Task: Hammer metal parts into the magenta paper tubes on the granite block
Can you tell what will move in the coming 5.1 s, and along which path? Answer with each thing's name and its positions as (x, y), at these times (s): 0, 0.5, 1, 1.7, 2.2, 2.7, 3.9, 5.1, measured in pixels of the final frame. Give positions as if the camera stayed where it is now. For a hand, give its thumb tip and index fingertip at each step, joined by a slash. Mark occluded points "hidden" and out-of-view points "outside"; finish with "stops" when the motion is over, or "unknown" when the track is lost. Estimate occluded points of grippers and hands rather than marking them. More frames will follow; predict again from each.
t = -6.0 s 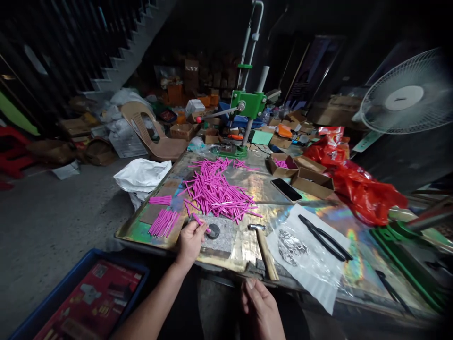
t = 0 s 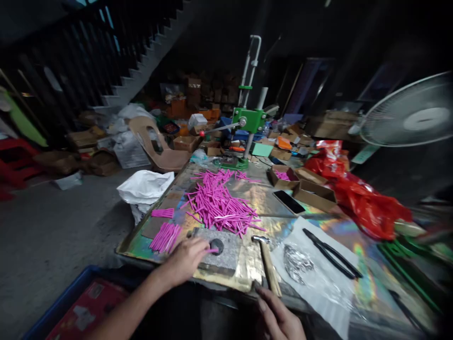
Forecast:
magenta paper tube: (211, 250) (244, 302) (241, 286) (241, 287) (237, 280) (234, 285) (230, 279) (208, 237)
small metal part: hidden hidden hidden hidden (258, 298) (252, 309) (246, 299) hidden
left hand: (205, 249)/(210, 256) (253, 316)/(251, 304) (253, 292)/(247, 293) (253, 291)/(247, 294) (247, 282)/(245, 287) (244, 286)/(243, 292) (238, 279)/(237, 285) (213, 239)/(213, 242)

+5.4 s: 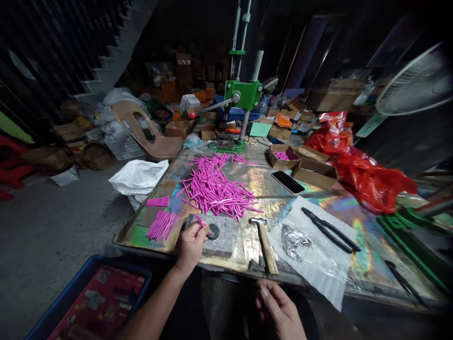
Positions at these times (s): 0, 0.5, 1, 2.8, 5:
wooden-handled hammer: (265, 245) (264, 238) (258, 232) (264, 235) (265, 243)
magenta paper tube: (203, 225) (215, 227) (216, 227) (205, 222) hidden
left hand: (207, 227)/(208, 230) (214, 229)/(215, 237) (212, 228)/(215, 239) (205, 229)/(208, 236) (187, 206)/(191, 207)
right hand: (261, 287)/(257, 290) (266, 249)/(267, 244) (264, 248)/(262, 240) (268, 247)/(264, 236) unknown

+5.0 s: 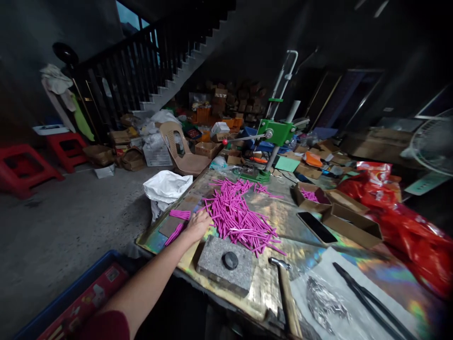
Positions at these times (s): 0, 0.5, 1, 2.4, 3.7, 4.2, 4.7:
magenta paper tube: hidden (251, 334) (257, 328) (253, 319) (262, 305) (263, 311) (259, 307)
left hand: (208, 224)/(211, 226) (245, 330)/outside outside (268, 328)/(258, 330) (275, 312)/(271, 317) (277, 320)/(273, 326) (272, 315)/(267, 319)

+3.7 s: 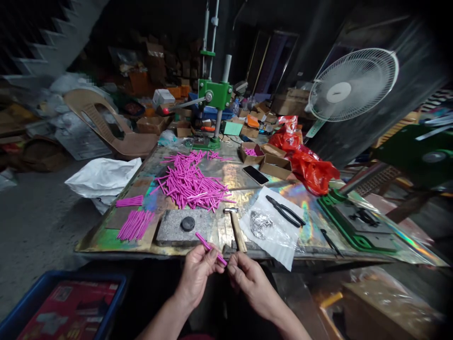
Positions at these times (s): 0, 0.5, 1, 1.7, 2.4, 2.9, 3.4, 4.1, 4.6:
wooden-handled hammer: (236, 230) (236, 230) (236, 230) (236, 230) (236, 230) (236, 230) (238, 222) (233, 205) (213, 220)
magenta paper tube: (211, 249) (212, 253) (210, 252) (181, 229) (176, 220) (183, 218) (190, 219) stops
left hand: (220, 249)/(219, 254) (221, 254)/(221, 260) (219, 252)/(218, 256) (189, 229)/(188, 233) (182, 219)/(182, 222) (186, 222)/(188, 226) (187, 221)/(189, 230) stops
right hand: (230, 264)/(236, 275) (228, 268)/(236, 281) (229, 264)/(233, 266) (228, 256)/(229, 259) (233, 263)/(234, 270) (244, 240)/(245, 243) (240, 236)/(240, 235) (235, 239)/(227, 211) (235, 246)/(227, 221)

